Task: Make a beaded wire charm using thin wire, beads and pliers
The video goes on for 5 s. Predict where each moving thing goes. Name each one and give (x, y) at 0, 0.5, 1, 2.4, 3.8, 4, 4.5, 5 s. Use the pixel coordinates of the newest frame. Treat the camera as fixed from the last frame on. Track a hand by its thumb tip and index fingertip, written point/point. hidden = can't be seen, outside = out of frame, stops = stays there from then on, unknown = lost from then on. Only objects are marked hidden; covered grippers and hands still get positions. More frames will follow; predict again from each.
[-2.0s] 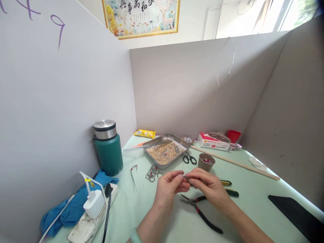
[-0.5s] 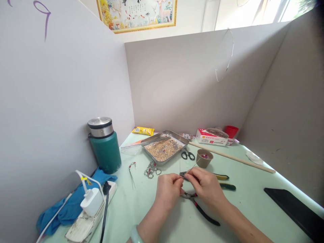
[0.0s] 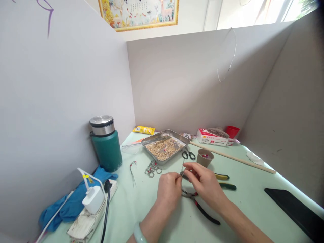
left hand: (179, 178)/(183, 185) (184, 179)/(186, 186) (178, 167)/(178, 169) (184, 172)/(186, 175) (181, 179)/(185, 190) (178, 172)/(182, 177) (176, 164)/(183, 174) (183, 171)/(180, 176)
right hand: (186, 171)/(183, 169) (186, 168)/(184, 168) (189, 165)/(189, 172) (189, 168)/(186, 174) (184, 175)/(185, 185) (183, 173)/(183, 176) (186, 167)/(184, 174) (185, 170)/(184, 178)

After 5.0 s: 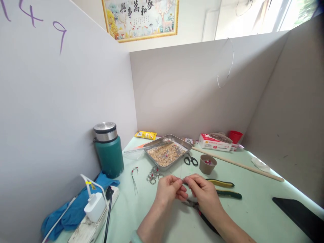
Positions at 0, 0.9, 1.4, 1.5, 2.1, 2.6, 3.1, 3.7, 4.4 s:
thin beaded wire: (183, 182) (177, 178) (177, 177) (187, 183) (186, 187) (180, 181) (174, 176) (175, 176) (186, 193)
left hand: (185, 178)/(182, 183) (178, 175)/(176, 179) (180, 176)/(179, 180) (188, 180)/(185, 183) (181, 190)/(185, 191) (176, 185)/(180, 185) (173, 181)/(176, 182) (174, 180)/(177, 183) (187, 192)/(185, 195)
right hand: (187, 177)/(187, 185) (193, 180)/(192, 183) (192, 180)/(192, 183) (192, 179)/(192, 183) (174, 155)/(172, 157) (165, 157)/(167, 158) (165, 156)/(167, 155) (162, 157)/(164, 155) (199, 163)/(199, 166)

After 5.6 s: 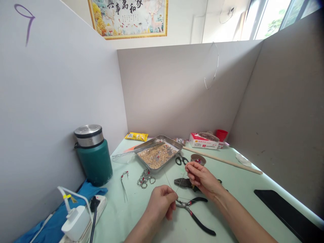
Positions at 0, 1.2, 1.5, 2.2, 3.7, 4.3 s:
thin beaded wire: (177, 196) (176, 196) (176, 195) (176, 196) (176, 196) (173, 184)
left hand: (177, 195)/(175, 198) (176, 197)/(174, 199) (176, 196)/(174, 198) (175, 196)/(174, 200) (175, 197)/(174, 199) (175, 184)/(175, 182)
right hand: (189, 165)/(188, 168) (188, 166)/(188, 170) (189, 165)/(189, 170) (189, 166)/(189, 170) (190, 167)/(190, 174) (186, 171)/(185, 180)

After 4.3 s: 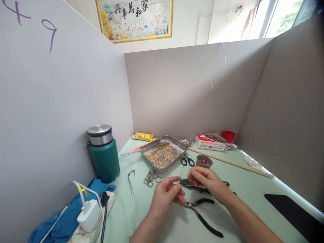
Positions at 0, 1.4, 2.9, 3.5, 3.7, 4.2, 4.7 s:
thin beaded wire: (180, 184) (184, 191) (179, 184) stops
left hand: (182, 184)/(182, 182) (187, 190)/(185, 193) (181, 184)/(180, 186) (175, 177)/(182, 184) (178, 181)/(184, 186) (179, 183)/(183, 187) (180, 183)/(183, 187)
right hand: (193, 171)/(192, 180) (298, 221)/(310, 214) (188, 189)/(192, 190) (190, 182)/(191, 189) (191, 183)/(191, 190) (190, 181)/(188, 185) (189, 181)/(188, 187)

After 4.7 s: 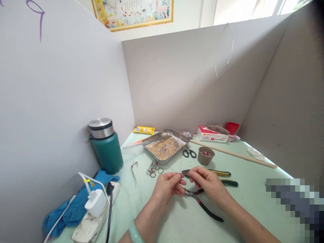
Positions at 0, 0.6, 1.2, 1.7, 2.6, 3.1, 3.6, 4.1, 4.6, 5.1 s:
thin beaded wire: (182, 175) (184, 180) (179, 177) (179, 172) (183, 176) (181, 175) (182, 175) (191, 188) (185, 177) (182, 176)
left hand: (182, 174)/(185, 177) (182, 183)/(184, 196) (179, 180)/(183, 187) (179, 171)/(182, 176) (183, 172)/(191, 181) (184, 173)/(185, 181) (183, 173)/(184, 177) (192, 190)/(194, 196) (185, 177)/(187, 181) (180, 170)/(181, 174)
right hand: (190, 171)/(190, 177) (184, 172)/(188, 181) (181, 168)/(185, 177) (191, 169)/(187, 172) (187, 171)/(188, 178) (186, 174)/(183, 180) (188, 173)/(184, 174) (193, 179)/(191, 185) (187, 174)/(184, 172) (185, 173)/(183, 177)

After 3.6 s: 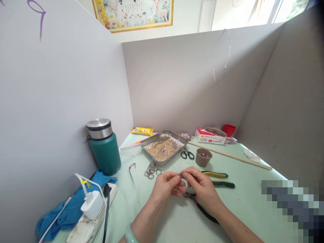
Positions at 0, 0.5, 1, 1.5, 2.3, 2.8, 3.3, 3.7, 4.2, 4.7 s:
thin beaded wire: (180, 176) (189, 190) (183, 179) (180, 177) (181, 179) (181, 177) (180, 176) (182, 178) (180, 178) (180, 180)
left hand: (181, 175)/(182, 178) (190, 191)/(192, 198) (183, 179)/(185, 183) (178, 172)/(179, 175) (182, 176)/(182, 180) (179, 175)/(180, 178) (174, 170)/(180, 174) (179, 175)/(181, 177) (179, 176)/(179, 179) (180, 178)/(180, 181)
right hand: (186, 175)/(182, 175) (191, 181)/(189, 187) (185, 175)/(182, 174) (183, 175)/(181, 179) (182, 174)/(183, 180) (183, 174)/(183, 180) (186, 172)/(187, 178) (183, 174)/(184, 179) (194, 164)/(192, 169) (208, 154)/(208, 154)

